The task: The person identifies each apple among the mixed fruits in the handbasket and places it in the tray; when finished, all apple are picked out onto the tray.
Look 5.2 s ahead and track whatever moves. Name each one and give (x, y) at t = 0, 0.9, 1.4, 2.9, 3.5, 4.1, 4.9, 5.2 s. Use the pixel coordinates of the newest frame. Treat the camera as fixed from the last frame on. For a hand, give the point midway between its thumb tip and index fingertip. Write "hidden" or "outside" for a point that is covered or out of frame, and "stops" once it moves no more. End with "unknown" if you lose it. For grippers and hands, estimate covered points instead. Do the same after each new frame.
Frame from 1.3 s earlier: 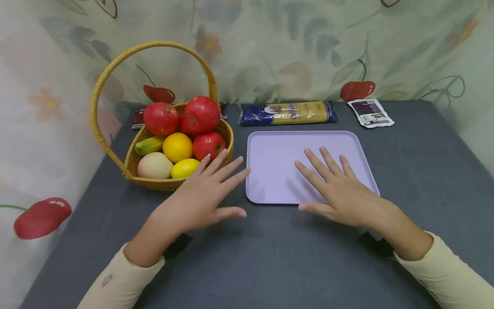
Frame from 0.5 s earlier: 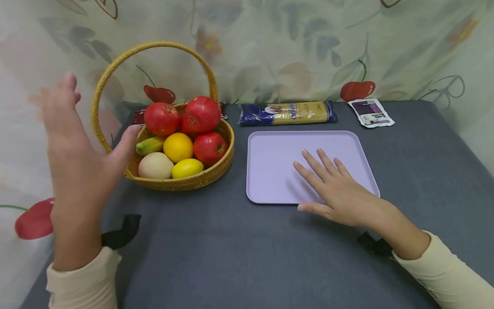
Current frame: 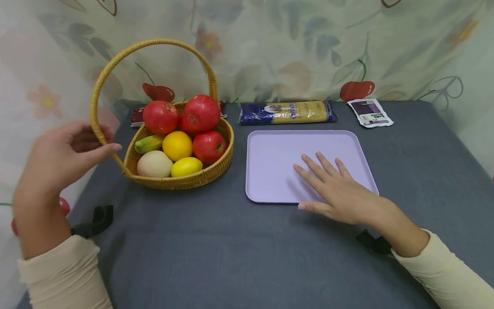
red apple: (201, 113) (201, 113) (201, 113) (212, 120) (205, 125) (210, 123) (226, 120) (240, 116)
left hand: (121, 143) (141, 161) stops
right hand: (295, 185) (277, 180) (221, 126) (212, 116) (201, 126) (210, 122) (228, 117) (239, 113)

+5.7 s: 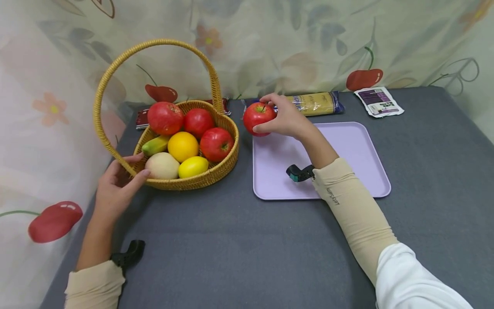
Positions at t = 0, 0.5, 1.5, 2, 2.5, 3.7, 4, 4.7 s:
red apple: (259, 119) (264, 127) stops
red apple: (165, 118) (165, 118) (165, 118) (165, 118) (165, 118) (163, 120) (163, 123) (162, 139)
right hand: (258, 117) (262, 126) (260, 128) (207, 120) (157, 127) (160, 128) (161, 130) (162, 148)

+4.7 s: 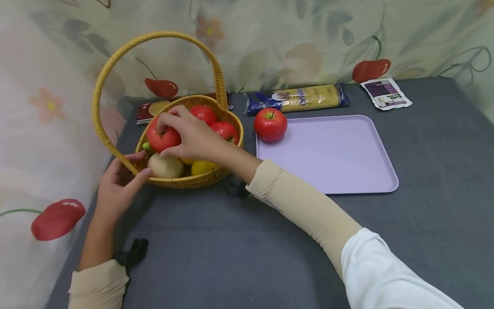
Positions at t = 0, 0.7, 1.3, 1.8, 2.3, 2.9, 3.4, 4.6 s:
red apple: (164, 136) (189, 144) (194, 144) (196, 145) (199, 143) (208, 143) (218, 145) (300, 104)
right hand: (164, 145) (191, 155) (195, 155) (197, 155) (201, 152) (211, 156) (223, 156) (298, 109)

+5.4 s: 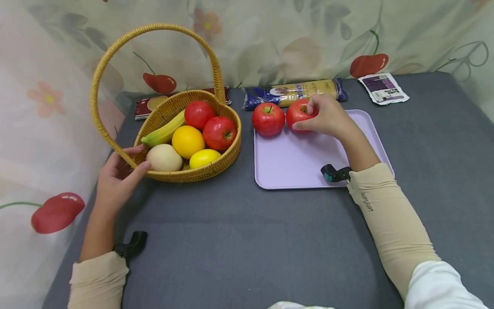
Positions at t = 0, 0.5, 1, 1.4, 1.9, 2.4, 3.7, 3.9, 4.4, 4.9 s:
red apple: (219, 133) (219, 133) (219, 133) (219, 133) (215, 133) (214, 135) (193, 144) stops
right hand: (301, 121) (301, 121) (284, 110) (232, 125) (212, 138) (211, 136) (189, 143) stops

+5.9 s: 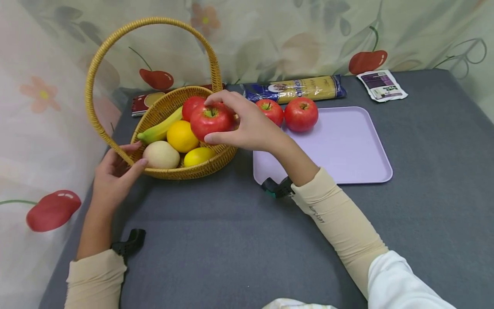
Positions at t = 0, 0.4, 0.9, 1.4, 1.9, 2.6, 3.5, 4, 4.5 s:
red apple: (211, 122) (236, 108) (282, 89) (324, 85) (337, 101) (335, 112) stops
right hand: (208, 122) (232, 110) (278, 89) (319, 82) (332, 98) (330, 110) (330, 108) (332, 101) (327, 85)

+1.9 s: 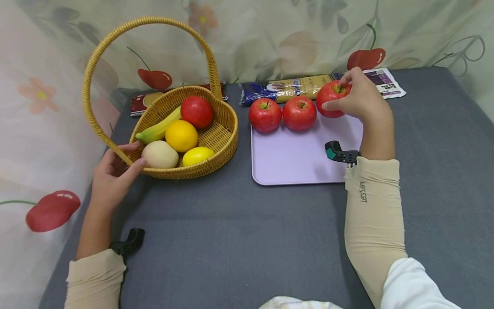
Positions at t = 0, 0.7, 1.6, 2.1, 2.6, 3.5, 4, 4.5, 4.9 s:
red apple: (334, 100) (333, 110) stops
right hand: (330, 96) (328, 109) (329, 107) (330, 100) (324, 83) (250, 94) (214, 106) (197, 106) (194, 106)

